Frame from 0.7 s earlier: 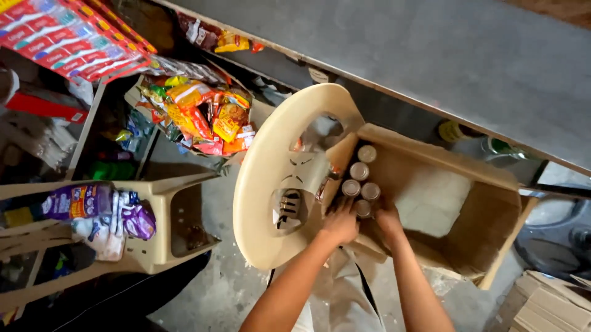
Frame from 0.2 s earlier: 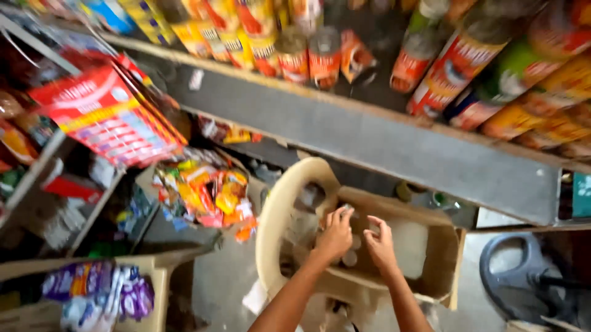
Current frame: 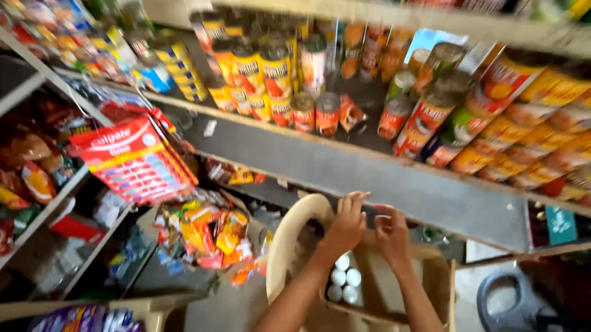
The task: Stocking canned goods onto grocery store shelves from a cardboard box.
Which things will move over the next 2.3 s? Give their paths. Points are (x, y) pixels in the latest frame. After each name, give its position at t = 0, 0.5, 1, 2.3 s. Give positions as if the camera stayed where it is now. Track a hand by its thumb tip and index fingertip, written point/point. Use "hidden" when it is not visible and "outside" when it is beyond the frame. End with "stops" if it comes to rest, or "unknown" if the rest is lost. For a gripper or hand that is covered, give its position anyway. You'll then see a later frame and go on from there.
red sardine can: (432, 111) (432, 117) (423, 139) (387, 267)
left hand: (363, 216)/(365, 193) (390, 198)/(403, 170) (389, 172)/(393, 157) (360, 269)/(355, 273)
right hand: (379, 220)/(379, 207) (424, 132)/(442, 116) (429, 158)/(447, 152) (381, 259)/(389, 258)

